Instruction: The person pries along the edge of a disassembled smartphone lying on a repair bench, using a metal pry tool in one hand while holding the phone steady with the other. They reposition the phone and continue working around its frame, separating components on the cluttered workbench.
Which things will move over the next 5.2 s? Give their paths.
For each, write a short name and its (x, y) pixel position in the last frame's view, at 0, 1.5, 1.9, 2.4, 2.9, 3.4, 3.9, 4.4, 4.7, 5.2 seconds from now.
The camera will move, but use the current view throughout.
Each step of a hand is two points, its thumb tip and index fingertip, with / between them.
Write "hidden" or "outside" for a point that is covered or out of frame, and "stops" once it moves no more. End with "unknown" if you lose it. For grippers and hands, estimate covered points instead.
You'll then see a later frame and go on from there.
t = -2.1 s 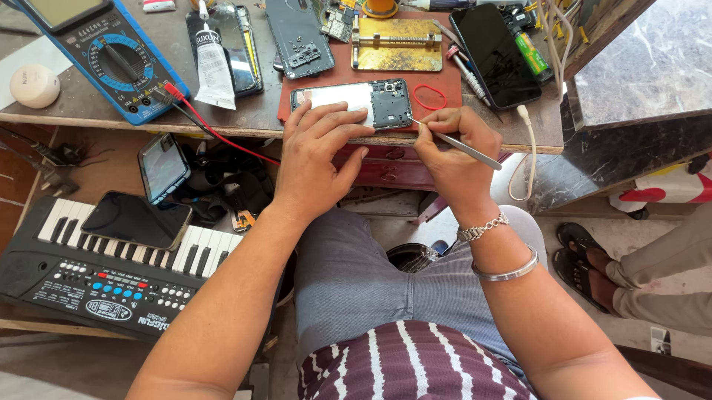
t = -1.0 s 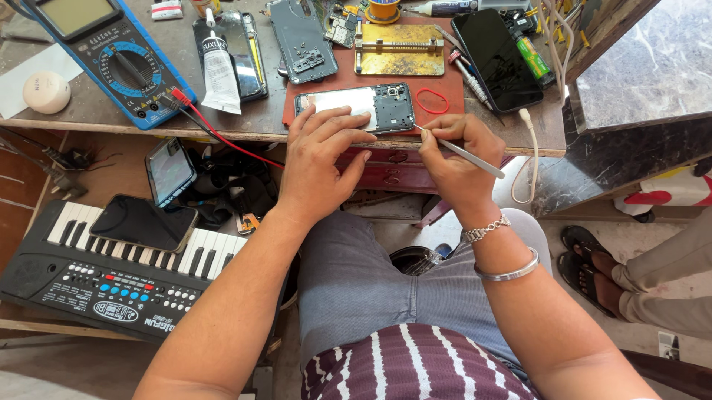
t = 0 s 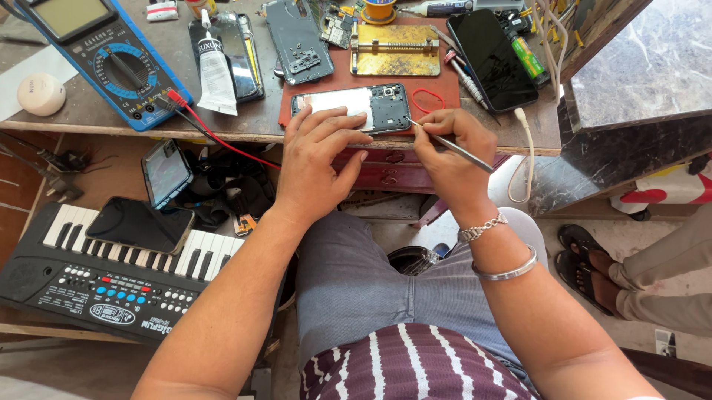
slim metal pry tool: (454, 147) (451, 150) (455, 149) (453, 150) (436, 159) (444, 150) (446, 147) (446, 142) (445, 137) (458, 137)

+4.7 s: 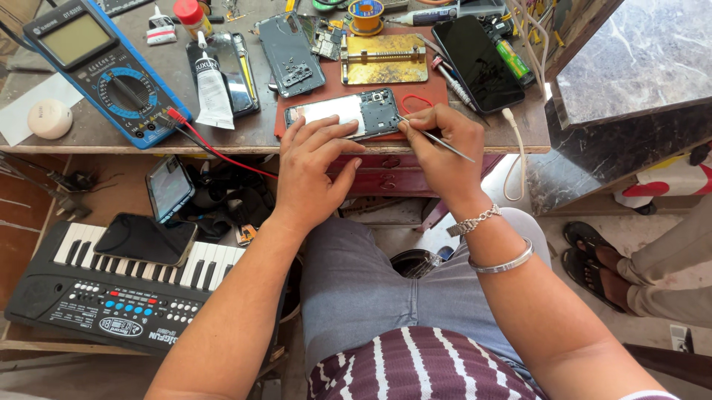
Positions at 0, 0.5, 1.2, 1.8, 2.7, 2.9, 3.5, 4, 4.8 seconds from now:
slim metal pry tool: (438, 140) (451, 139) (447, 143) (442, 142) (440, 145) (443, 142) (435, 125) (431, 128) (464, 129)
left hand: (356, 161)/(359, 151) (355, 162)/(359, 152) (356, 162)/(358, 152) (356, 162)/(358, 152) (356, 162)/(358, 153) (356, 161)/(358, 152) (358, 162)/(360, 152) (357, 163)/(360, 153) (348, 153)/(334, 117)
right hand: (406, 127)/(415, 128) (407, 130)/(419, 133) (406, 131)/(419, 133) (407, 128)/(417, 130) (404, 128)/(415, 129) (407, 126)/(419, 125) (400, 116)/(412, 111) (408, 115)/(422, 105) (434, 113)/(437, 107)

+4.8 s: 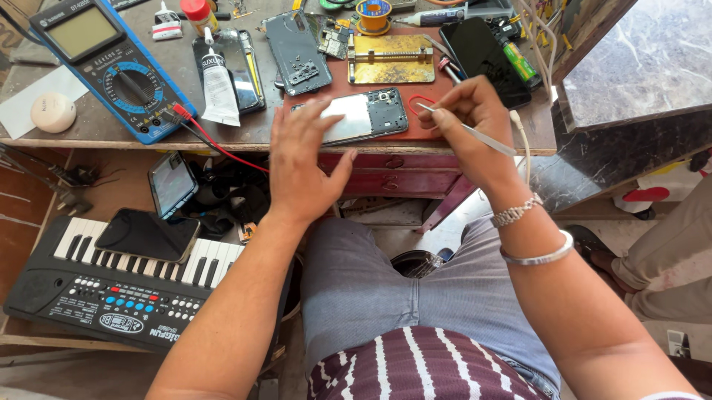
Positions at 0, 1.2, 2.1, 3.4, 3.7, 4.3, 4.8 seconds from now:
disassembled smartphone with exposed battery: (349, 118) (347, 129) stops
slim metal pry tool: (469, 130) (455, 128) (450, 115) (452, 110) (459, 110) (449, 107) (450, 108)
left hand: (352, 152)/(340, 116) (354, 158)/(288, 113) (353, 160)/(289, 103) (349, 162)/(289, 103) (351, 162)/(291, 103) stops
right hand: (439, 114)/(443, 107) (427, 118)/(433, 117) (414, 110)/(420, 110) (411, 108)/(418, 111) (415, 109)/(420, 115) (408, 107)/(413, 110) (408, 103)/(415, 114)

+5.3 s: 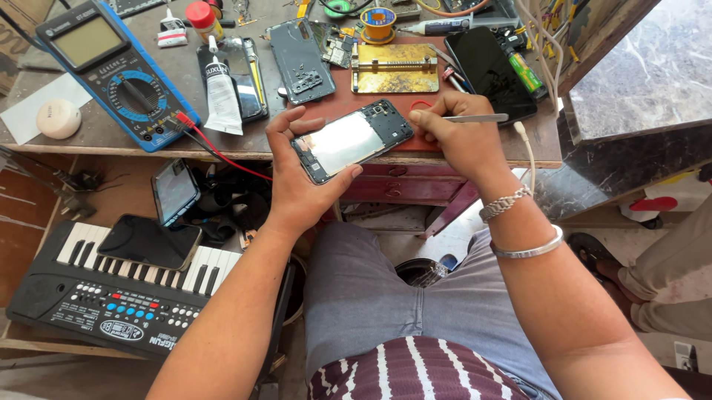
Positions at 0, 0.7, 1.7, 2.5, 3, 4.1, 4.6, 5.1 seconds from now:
slim metal pry tool: (462, 118) (451, 114) (474, 126) (450, 141) (455, 139) (448, 136) stops
left hand: (356, 169)/(299, 110) (357, 169)/(300, 110) (351, 175)/(305, 101) (348, 171)/(318, 113) (349, 170)/(319, 116) stops
right hand: (413, 112)/(421, 123) (408, 113)/(413, 114) (447, 97)/(438, 88) (417, 129)/(425, 129) (416, 128)/(426, 130) stops

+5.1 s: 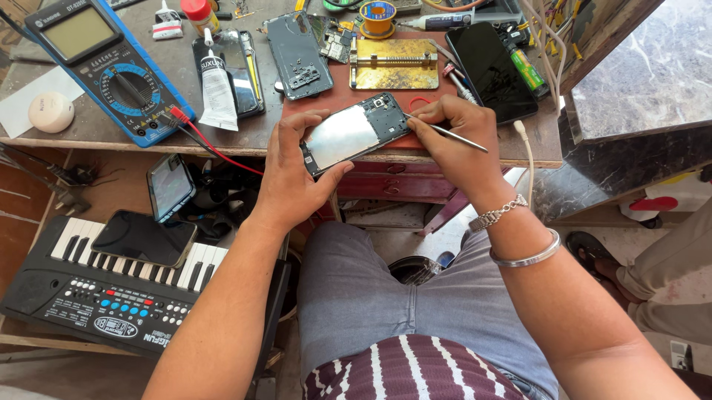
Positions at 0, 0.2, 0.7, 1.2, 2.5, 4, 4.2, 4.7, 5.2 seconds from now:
slim metal pry tool: (447, 132) (456, 132) (453, 131) (448, 129) (449, 125) (445, 109) (456, 107) (455, 103) (449, 95)
left hand: (349, 166)/(317, 117) (348, 167)/(317, 119) (349, 166)/(318, 119) (349, 166)/(317, 120) (347, 169)/(313, 129) stops
right hand: (413, 121)/(424, 122) (413, 122)/(424, 123) (413, 120)/(426, 124) (410, 119)/(423, 120) (413, 117)/(422, 117) (404, 98)/(416, 110) (406, 95)/(417, 108) (401, 91)/(414, 103) (401, 90)/(412, 101)

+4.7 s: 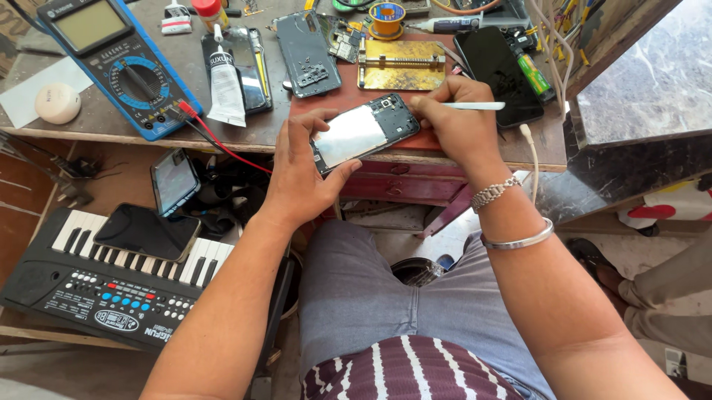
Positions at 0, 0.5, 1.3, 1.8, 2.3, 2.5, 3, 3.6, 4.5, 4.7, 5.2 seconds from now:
disassembled smartphone with exposed battery: (363, 133) (363, 133) (364, 133) (363, 130) (359, 121) (365, 127) (376, 138) (372, 139) (373, 141) (384, 151) (378, 143)
slim metal pry tool: (461, 106) (455, 98) (459, 95) (482, 106) (462, 120) (465, 123) (474, 118) (460, 132) (457, 125) (460, 126) (471, 118)
left hand: (354, 163)/(321, 127) (355, 164)/(323, 128) (356, 165)/(325, 127) (354, 169)/(324, 121) (356, 160)/(308, 133) (364, 166)/(314, 136) (370, 176)/(320, 143) (368, 176)/(317, 141) (368, 178)/(318, 143) (376, 187)/(327, 149) (370, 182)/(320, 147)
right hand: (408, 93)/(420, 105) (407, 92)/(417, 103) (406, 91)/(418, 102) (448, 79)/(442, 77) (416, 115)/(433, 107) (421, 107)/(443, 106) (446, 82)/(464, 93) (424, 104)/(446, 102) (427, 103)/(455, 106) (429, 100)/(456, 107) (439, 82)/(469, 90)

